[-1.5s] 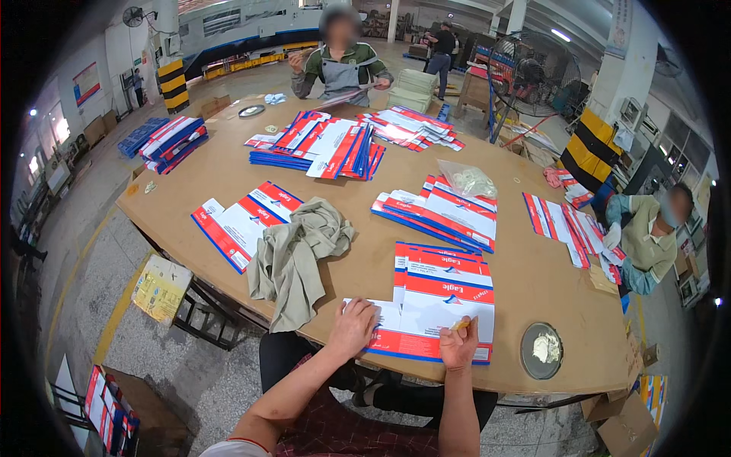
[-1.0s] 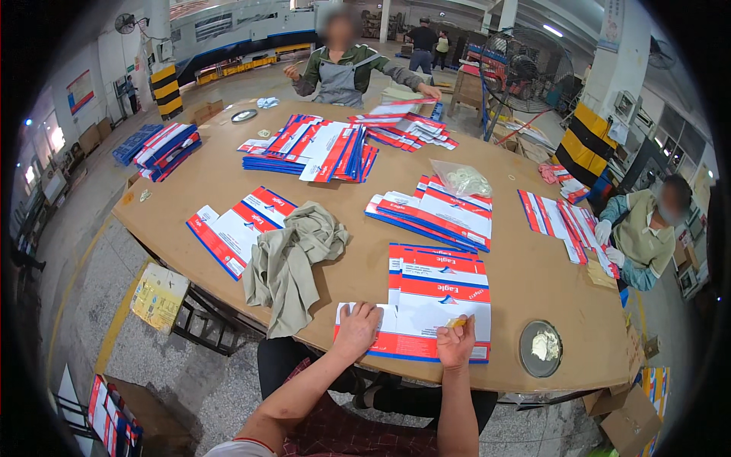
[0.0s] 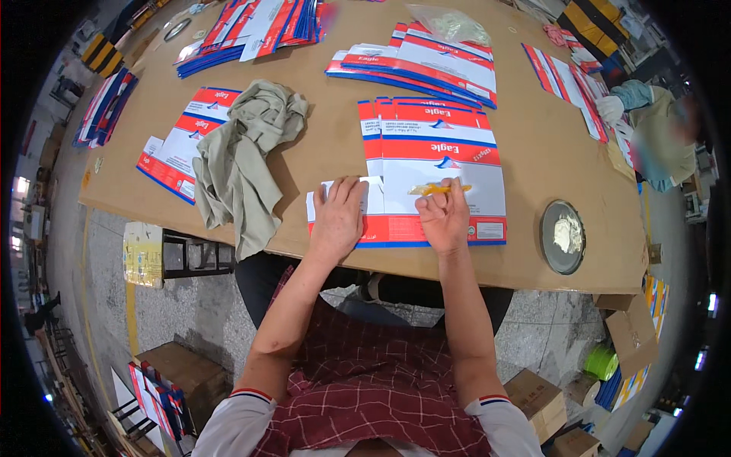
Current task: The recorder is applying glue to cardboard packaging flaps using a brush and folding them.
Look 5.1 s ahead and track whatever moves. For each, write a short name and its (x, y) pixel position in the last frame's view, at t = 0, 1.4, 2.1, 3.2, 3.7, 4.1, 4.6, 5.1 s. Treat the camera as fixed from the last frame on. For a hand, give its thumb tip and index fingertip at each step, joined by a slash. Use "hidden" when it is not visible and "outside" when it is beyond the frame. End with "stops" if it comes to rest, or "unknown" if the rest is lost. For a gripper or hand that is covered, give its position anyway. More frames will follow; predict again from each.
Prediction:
yellow-handled glue brush: (441, 189) (448, 187) (438, 188) (438, 207) (437, 212) (419, 218) (415, 230) (413, 228)
flat red, white and blue Eagle carton: (437, 186) (437, 186) (437, 186) (437, 203) (433, 176) stops
left hand: (357, 211)/(361, 185) (371, 198)/(377, 184) (360, 201)/(366, 186) (349, 220)/(349, 222) stops
right hand: (456, 182)/(447, 187) (465, 186)/(457, 190) (456, 180)/(446, 185) (448, 198)/(444, 204) (449, 201)/(444, 213) (412, 210)/(417, 220) (404, 226)/(411, 232) (411, 220)/(416, 232)

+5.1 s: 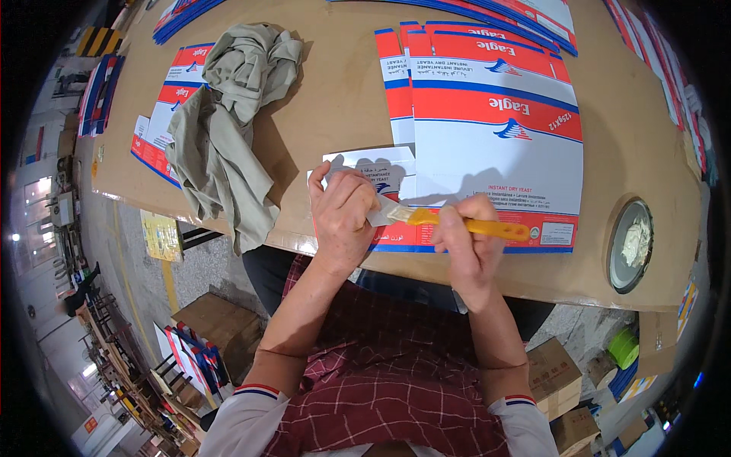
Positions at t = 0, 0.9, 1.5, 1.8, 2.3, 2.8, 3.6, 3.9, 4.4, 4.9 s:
yellow-handled glue brush: (457, 223) (493, 218) (469, 207) (467, 207) (478, 200) (468, 205) (483, 204) (467, 201) (467, 200) (464, 207)
right hand: (454, 211)/(460, 229) (493, 211)/(487, 219) (469, 190)/(451, 203) (472, 186)/(453, 209) (477, 179)/(457, 203) (461, 186)/(447, 208) (476, 186)/(457, 210) (451, 190)/(445, 203) (451, 187)/(443, 201) (441, 198)/(436, 207)

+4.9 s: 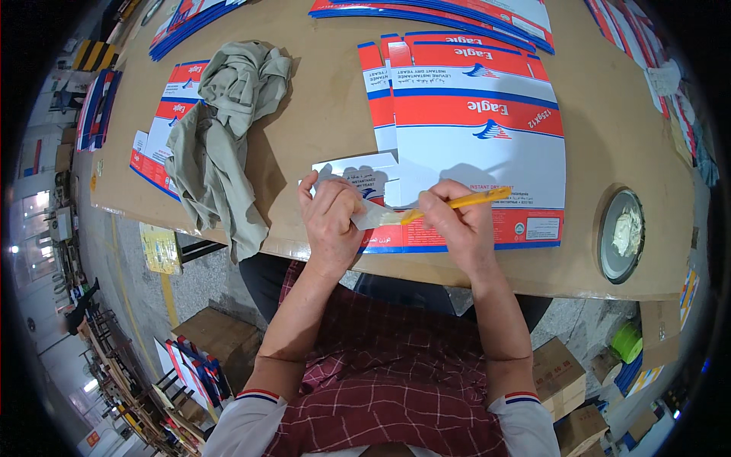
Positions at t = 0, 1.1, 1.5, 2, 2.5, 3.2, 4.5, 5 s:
yellow-handled glue brush: (448, 206) (498, 185) (526, 185) (482, 219) (479, 195) (477, 204) (417, 286) (404, 285)
flat red, white and blue Eagle carton: (472, 158) (497, 176) (497, 176) hidden hidden hidden hidden hidden
flat red, white and blue Eagle carton: (473, 11) outside outside (464, 160) (454, 155) stops
left hand: (361, 204)/(355, 210) (386, 4)/outside (341, 7)/outside (374, 242)/(381, 215) (358, 203)/(361, 167) (345, 202)/(352, 175) (353, 219)/(339, 230) (357, 219)/(339, 228)
right hand: (425, 199)/(421, 208) (510, 173)/(501, 181) (536, 172)/(529, 185) (487, 200)/(482, 214) (492, 180)/(484, 191) (496, 189)/(483, 198) (384, 270)/(402, 269) (374, 267)/(388, 271)

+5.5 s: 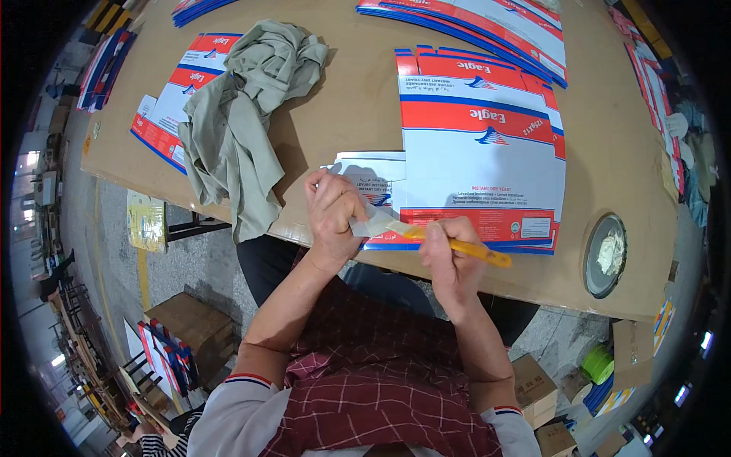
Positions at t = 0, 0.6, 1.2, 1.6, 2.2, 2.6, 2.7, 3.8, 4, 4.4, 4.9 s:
yellow-handled glue brush: (448, 242) (452, 231) (465, 225) (453, 223) (455, 217) (456, 212) (448, 215) (629, 278) (622, 270) (629, 283) (478, 203)
flat red, white and blue Eagle carton: (474, 163) (475, 164) (475, 160) (472, 159) (472, 157) (470, 156) (468, 156) (464, 153) (466, 153) (465, 150) (474, 160)
left hand: (371, 209)/(355, 218) (367, 207)/(352, 217) (353, 201)/(342, 216) (351, 201)/(339, 216) (348, 199)/(338, 214) (348, 199)/(337, 213) (347, 199)/(337, 213) (346, 193)/(330, 201) (346, 193)/(333, 201) (344, 190)/(331, 199) (351, 197)/(342, 212)
right hand: (432, 232)/(439, 245) (435, 215)/(441, 237) (452, 219)/(448, 222) (434, 220)/(431, 224) (443, 212)/(433, 220) (449, 207)/(435, 215) (433, 213)/(425, 219) (632, 270)/(619, 273) (622, 262)/(615, 265) (637, 289)/(633, 283) (483, 187)/(463, 198)

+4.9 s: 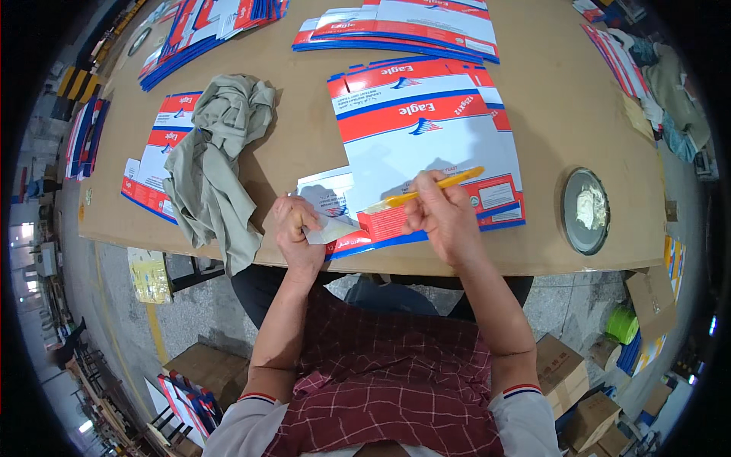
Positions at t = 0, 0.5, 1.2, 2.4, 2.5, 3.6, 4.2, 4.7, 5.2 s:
yellow-handled glue brush: (425, 190) (408, 197) (404, 198) (403, 208) (400, 210) (415, 194) (407, 202) (416, 180) (473, 170)
flat red, white and blue Eagle carton: (418, 153) (419, 150) (420, 150) (413, 152) (413, 152) (412, 153) (414, 150) (406, 146) (439, 153)
left hand: (316, 214)/(310, 228) (315, 217)/(308, 229) (313, 215)/(306, 228) (318, 212)/(310, 226) (317, 212)/(310, 226) (320, 213)/(311, 226) (314, 211)/(308, 226) (289, 206)/(282, 211) (367, 242)/(344, 199)
right hand: (425, 173)/(412, 189) (397, 186)/(390, 208) (389, 195)/(382, 210) (383, 220)/(381, 224) (378, 222)/(376, 225) (400, 194)/(396, 206) (393, 198)/(386, 212) (411, 167)/(399, 189) (477, 159)/(461, 161)

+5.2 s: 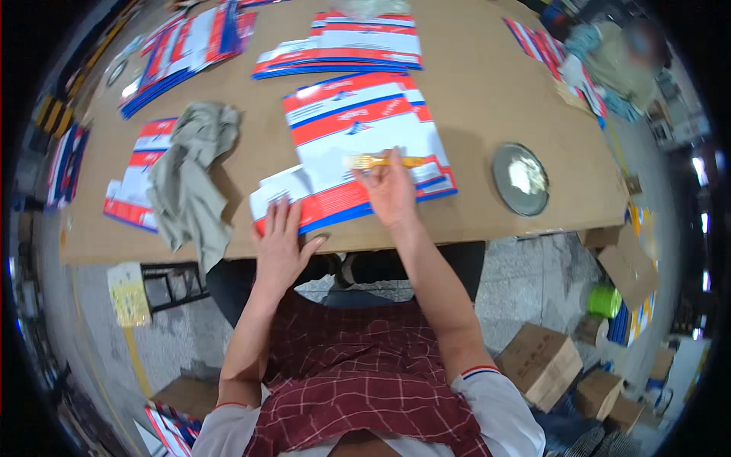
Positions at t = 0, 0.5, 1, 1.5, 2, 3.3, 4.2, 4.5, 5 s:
yellow-handled glue brush: (391, 161) (376, 159) (403, 165) (404, 167) (372, 185) (386, 193) (538, 187) (550, 192) (489, 182)
flat red, white and blue Eagle carton: (360, 153) (345, 156) (345, 156) (345, 156) hidden hidden hidden hidden hidden
flat red, white and blue Eagle carton: (360, 43) (360, 43) (346, 47) (342, 60) (343, 163) (340, 155) (353, 157) stops
left hand: (313, 239)/(288, 203) (312, 233)/(294, 198) (309, 90)/(296, 65) (274, 93)/(277, 77) (298, 251)/(299, 231) (269, 235)/(267, 239) (256, 228)/(259, 224) (256, 223)/(258, 220) (270, 226)/(272, 221)
right hand: (393, 152)/(379, 155) (386, 146)/(374, 154) (417, 156)/(407, 158) (417, 161)/(408, 163) (392, 172)/(381, 179) (401, 182)/(391, 183) (528, 181)/(525, 186) (555, 187)/(544, 187) (495, 170)/(487, 169)

